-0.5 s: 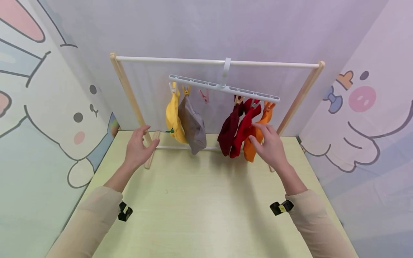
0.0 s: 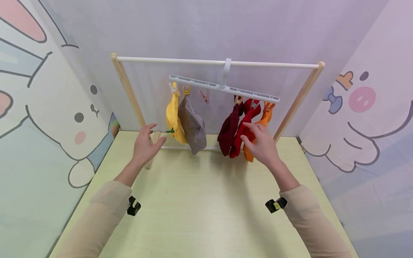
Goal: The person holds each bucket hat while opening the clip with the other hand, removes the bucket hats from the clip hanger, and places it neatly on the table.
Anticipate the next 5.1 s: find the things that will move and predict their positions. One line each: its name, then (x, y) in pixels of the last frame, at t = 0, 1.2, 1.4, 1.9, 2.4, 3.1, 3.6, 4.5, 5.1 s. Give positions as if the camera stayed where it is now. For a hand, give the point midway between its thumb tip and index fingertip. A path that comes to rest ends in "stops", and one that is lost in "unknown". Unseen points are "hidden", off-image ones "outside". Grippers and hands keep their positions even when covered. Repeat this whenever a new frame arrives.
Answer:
yellow bucket hat: (173, 118) (173, 118) (173, 118) (174, 117) (174, 117) (175, 115) (175, 116) (172, 124) (171, 129)
left hand: (158, 131) (169, 124) (170, 122) (172, 119) (174, 117) (173, 116) (170, 117) (165, 124) (163, 130)
right hand: (244, 131) (226, 128) (223, 129) (217, 128) (213, 128) (208, 129) (205, 129) (202, 128) (199, 124)

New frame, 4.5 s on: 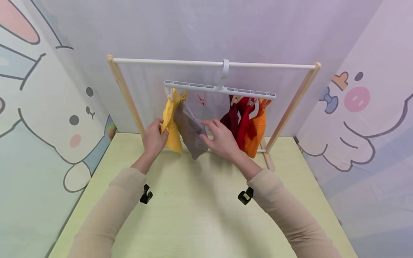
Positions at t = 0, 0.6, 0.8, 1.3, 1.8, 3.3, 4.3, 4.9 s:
yellow bucket hat: (170, 125) (169, 131) (169, 132) (170, 138) (171, 144) (181, 158) (184, 160) (184, 160)
left hand: (163, 126) (160, 132) (160, 134) (162, 140) (164, 146) (178, 162) (184, 166) (184, 167)
right hand: (200, 130) (198, 126) (197, 125) (196, 124) (192, 122) (179, 124) stops

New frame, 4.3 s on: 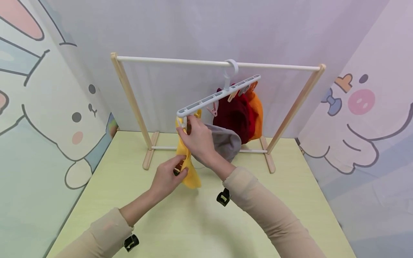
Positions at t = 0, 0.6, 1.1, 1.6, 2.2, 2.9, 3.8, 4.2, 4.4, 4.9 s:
yellow bucket hat: (187, 159) (186, 159) (186, 158) (187, 158) (187, 157) hidden (187, 174) (186, 174) (184, 172) (178, 167)

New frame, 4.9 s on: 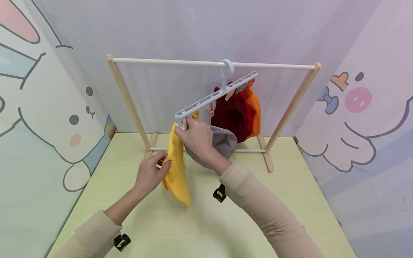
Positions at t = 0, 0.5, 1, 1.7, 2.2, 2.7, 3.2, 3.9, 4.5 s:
yellow bucket hat: (176, 167) (171, 167) (162, 167) (150, 169) (138, 176) (127, 182) (117, 184) (120, 185) (121, 179)
left hand: (167, 162) (163, 161) (154, 159) (141, 160) (128, 164) (115, 168) (105, 168) (117, 168) (119, 171)

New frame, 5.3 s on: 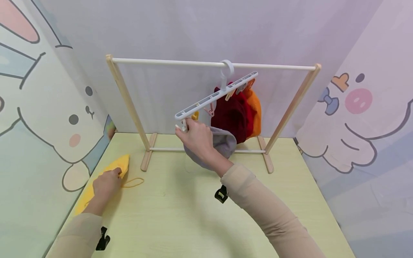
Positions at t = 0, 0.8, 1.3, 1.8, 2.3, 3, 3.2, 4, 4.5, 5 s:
yellow bucket hat: (103, 176) (93, 187) (95, 189) (96, 189) stops
left hand: (115, 178) (118, 184) (120, 187) (123, 188) (124, 189) (124, 190) (125, 190) (123, 185) (133, 176) (143, 166)
right hand: (181, 130) (181, 130) (181, 130) (181, 130) (180, 130) (178, 128) (177, 127) stops

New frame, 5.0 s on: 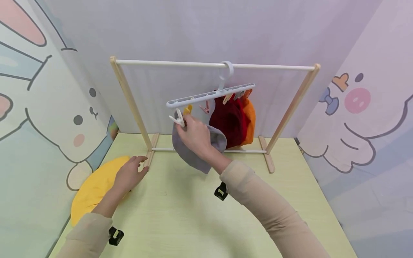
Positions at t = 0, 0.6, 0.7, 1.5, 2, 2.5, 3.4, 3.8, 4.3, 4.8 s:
gray bucket hat: (194, 155) (194, 155) (194, 155) (194, 155) (194, 155) (194, 155) (204, 143) (203, 144) (200, 150) (197, 150)
left hand: (144, 165) (155, 158) (157, 157) (171, 153) (181, 147) (193, 138) (205, 128) (204, 130) (199, 134) (196, 135)
right hand: (179, 124) (180, 123) (182, 123) (201, 119) (214, 118) (220, 119) (222, 119) (221, 118) (218, 117) (215, 117)

